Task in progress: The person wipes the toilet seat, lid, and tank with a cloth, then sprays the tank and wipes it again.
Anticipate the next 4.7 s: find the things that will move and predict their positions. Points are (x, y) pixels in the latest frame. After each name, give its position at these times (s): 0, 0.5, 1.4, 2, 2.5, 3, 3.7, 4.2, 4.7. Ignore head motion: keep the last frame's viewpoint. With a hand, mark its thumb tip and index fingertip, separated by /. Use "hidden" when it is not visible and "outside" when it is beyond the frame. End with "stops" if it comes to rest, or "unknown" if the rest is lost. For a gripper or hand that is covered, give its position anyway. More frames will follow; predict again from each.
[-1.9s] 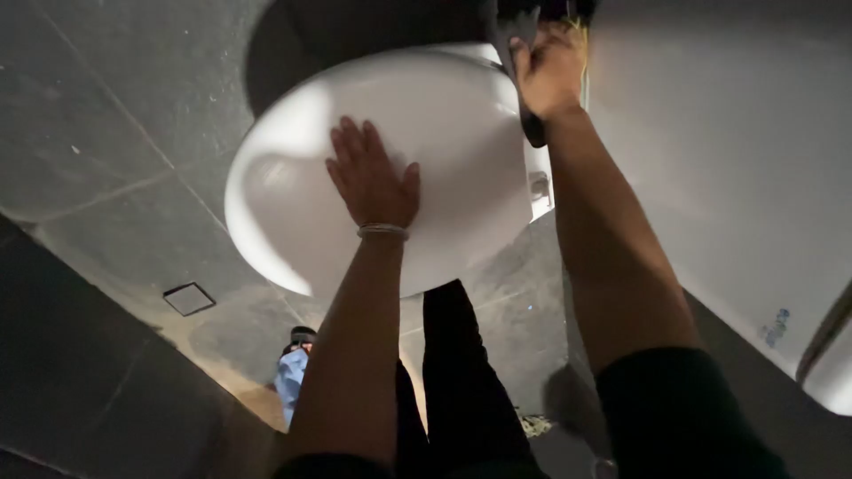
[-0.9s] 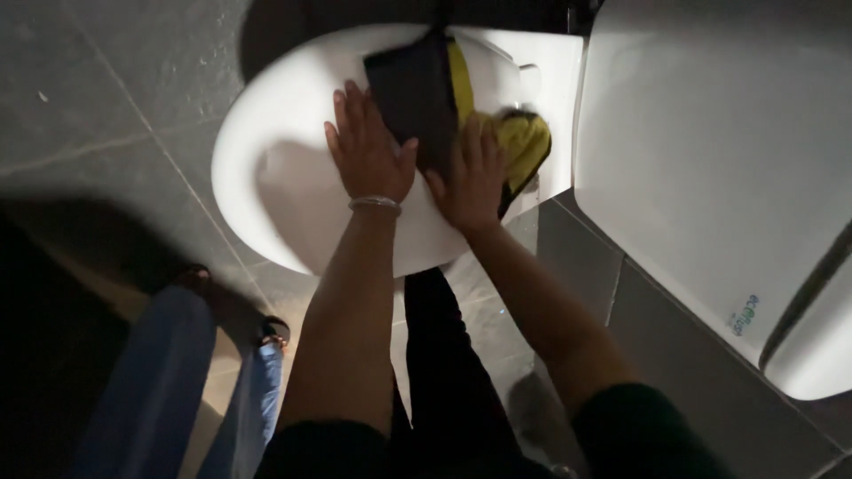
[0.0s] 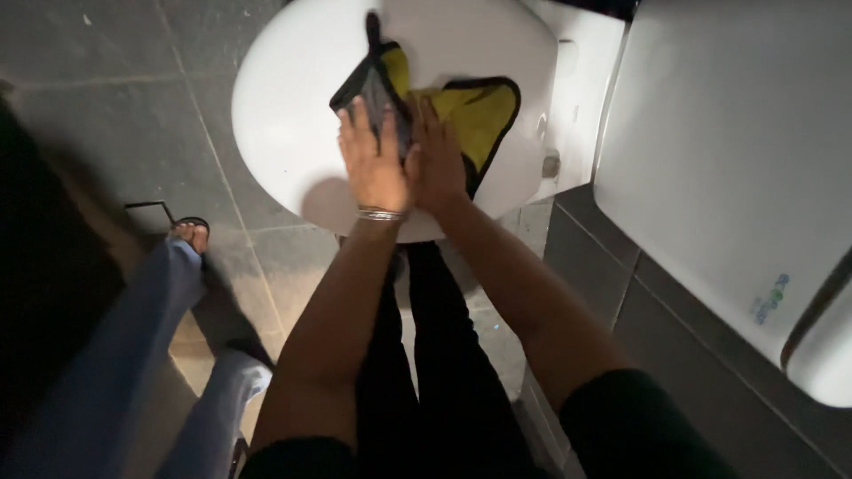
yellow and grey cleaning cloth: (426, 117) (434, 143) (381, 207) (431, 206) (411, 263) (363, 317) (472, 262) (472, 240) (471, 249)
left hand: (413, 148)/(386, 106) (419, 170)/(392, 120) (370, 235)/(339, 196) (425, 218)/(409, 172) (398, 289)/(367, 240) (346, 351)/(295, 306) (428, 304)/(409, 208) (416, 284)/(436, 193) (414, 279)/(454, 192)
right hand: (397, 163)/(408, 123) (407, 184)/(429, 132) (382, 252)/(383, 215) (410, 235)/(441, 195) (391, 306)/(422, 260) (341, 377)/(363, 316) (408, 333)/(502, 253) (443, 258)/(524, 227) (433, 261)/(525, 250)

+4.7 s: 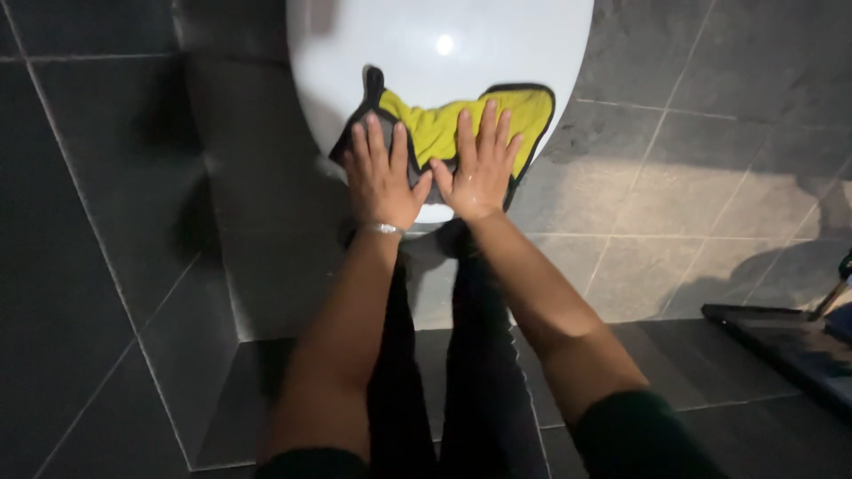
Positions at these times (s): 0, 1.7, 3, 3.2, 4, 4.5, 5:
yellow and grey cleaning cloth: (439, 137) (474, 72) (398, 68) (389, 127) (484, 97) (482, 85) (473, 89)
left hand: (430, 175)/(401, 124) (458, 78)/(451, 42) (375, 112)/(335, 67) (372, 176)/(333, 150) (460, 130)/(473, 82) (456, 93)/(453, 40) (448, 100)/(422, 69)
right hand: (431, 159)/(466, 111) (469, 74)/(503, 55) (382, 80)/(387, 30) (377, 150)/(375, 113) (477, 103)/(510, 69) (469, 86)/(488, 55) (465, 90)/(481, 63)

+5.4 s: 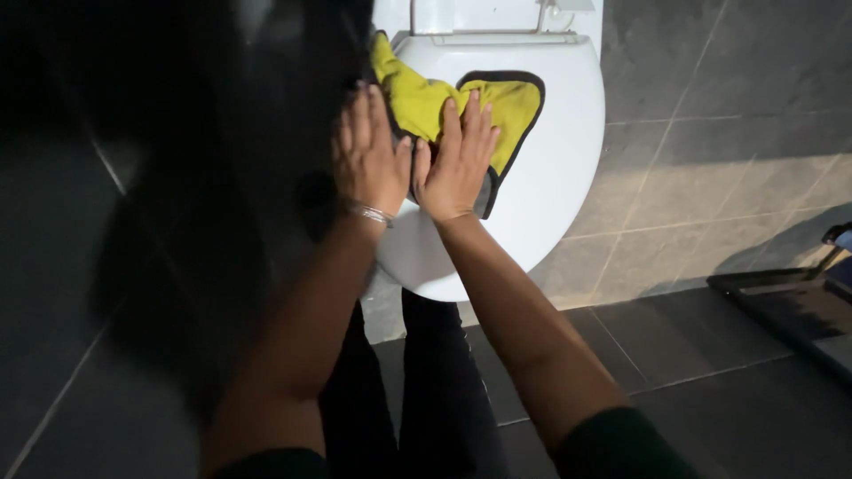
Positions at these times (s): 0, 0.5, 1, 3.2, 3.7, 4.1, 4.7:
yellow and grey cleaning cloth: (446, 117) (471, 56) (458, 40) hidden (471, 9) (441, 20) (428, 15)
left hand: (411, 138)/(369, 85) (436, 28)/outside (433, 25)/outside (460, 158)/(420, 116) (455, 153)/(415, 113) (454, 149)/(410, 111) (439, 153)/(395, 114)
right hand: (422, 139)/(452, 96) (442, 49)/(455, 25) (438, 13)/(446, 5) unknown

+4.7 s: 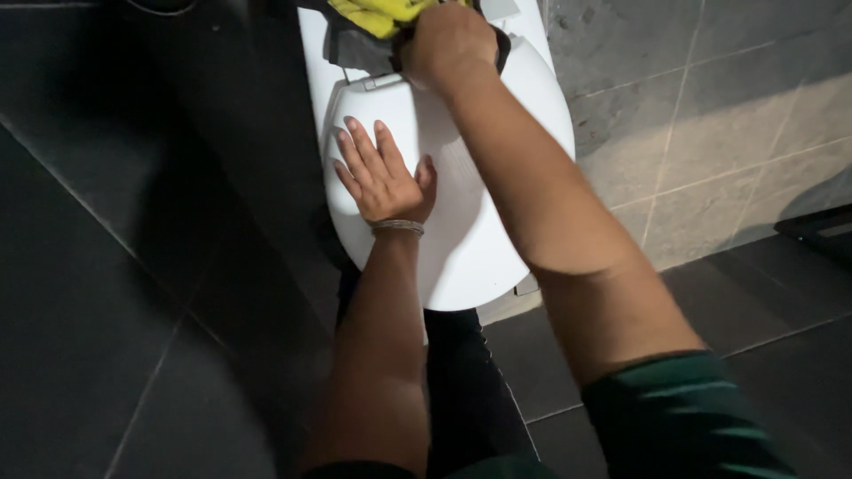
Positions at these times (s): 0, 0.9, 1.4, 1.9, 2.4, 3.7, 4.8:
yellow and grey cleaning cloth: (399, 27) (472, 113) (453, 96) (454, 70) (450, 72) (438, 22) outside
left hand: (424, 159)/(376, 123) (435, 171)/(393, 137) (426, 166)/(372, 128) (403, 152)/(343, 102) (443, 133)/(435, 82) (428, 48)/(435, 25) outside
right hand: (411, 49)/(432, 46) (470, 166)/(474, 138) (433, 117)/(457, 79) (431, 89)/(453, 52) (425, 122)/(443, 83) (463, 15)/(460, 23) outside

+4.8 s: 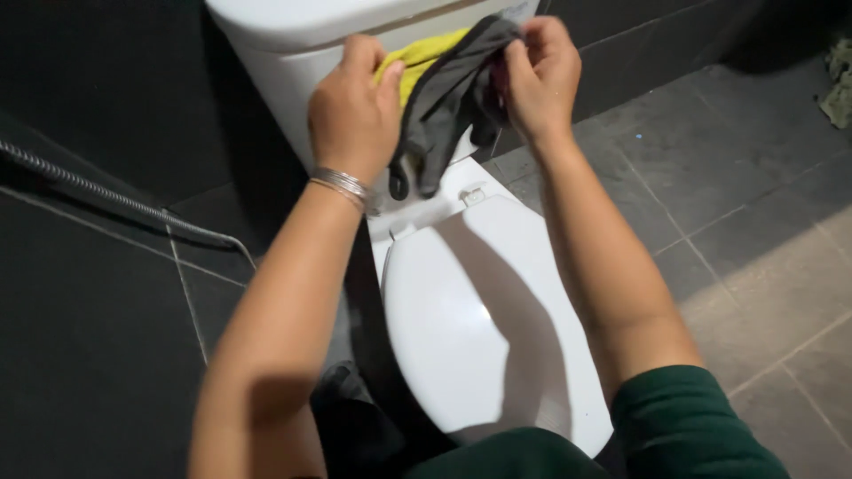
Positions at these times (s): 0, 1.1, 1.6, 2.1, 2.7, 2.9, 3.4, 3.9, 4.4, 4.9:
yellow and grey cleaning cloth: (446, 87) (508, 44) (498, 55) (513, 60) (506, 153) (530, 96) (543, 108) (554, 117) (467, 150) (546, 91)
left hand: (397, 64)/(380, 63) (423, 82)/(415, 15) (432, 85)/(411, 12) (469, 69)/outside (457, 65)/outside (455, 61)/outside (479, 70)/outside (455, 67)/outside (461, 55)/outside (466, 64)/outside
right hand: (505, 42)/(512, 29) (445, 75)/(492, 15) (431, 80)/(484, 6) (536, 5)/outside (522, 106)/(510, 91) (515, 63)/(553, 41) unknown

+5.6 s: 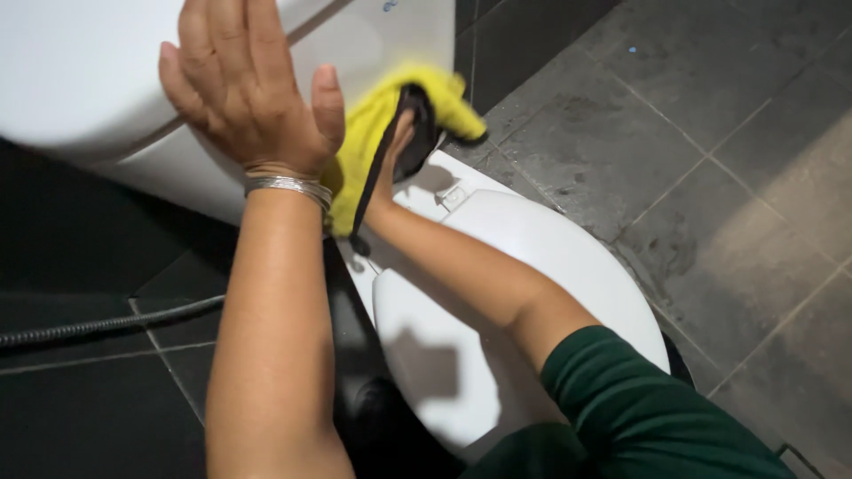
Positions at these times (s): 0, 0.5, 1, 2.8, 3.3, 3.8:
yellow and grey cleaning cloth: (393, 140) (336, 47) hidden (279, 80) (216, 131) (190, 125)
left hand: (323, 69)/outside (356, 90)/(279, 5) (362, 91)/outside (316, 64)/(279, 7) (235, 135)/(145, 97) (221, 135)/(59, 107)
right hand: (337, 138)/(380, 101) (284, 63)/(282, 6) unknown

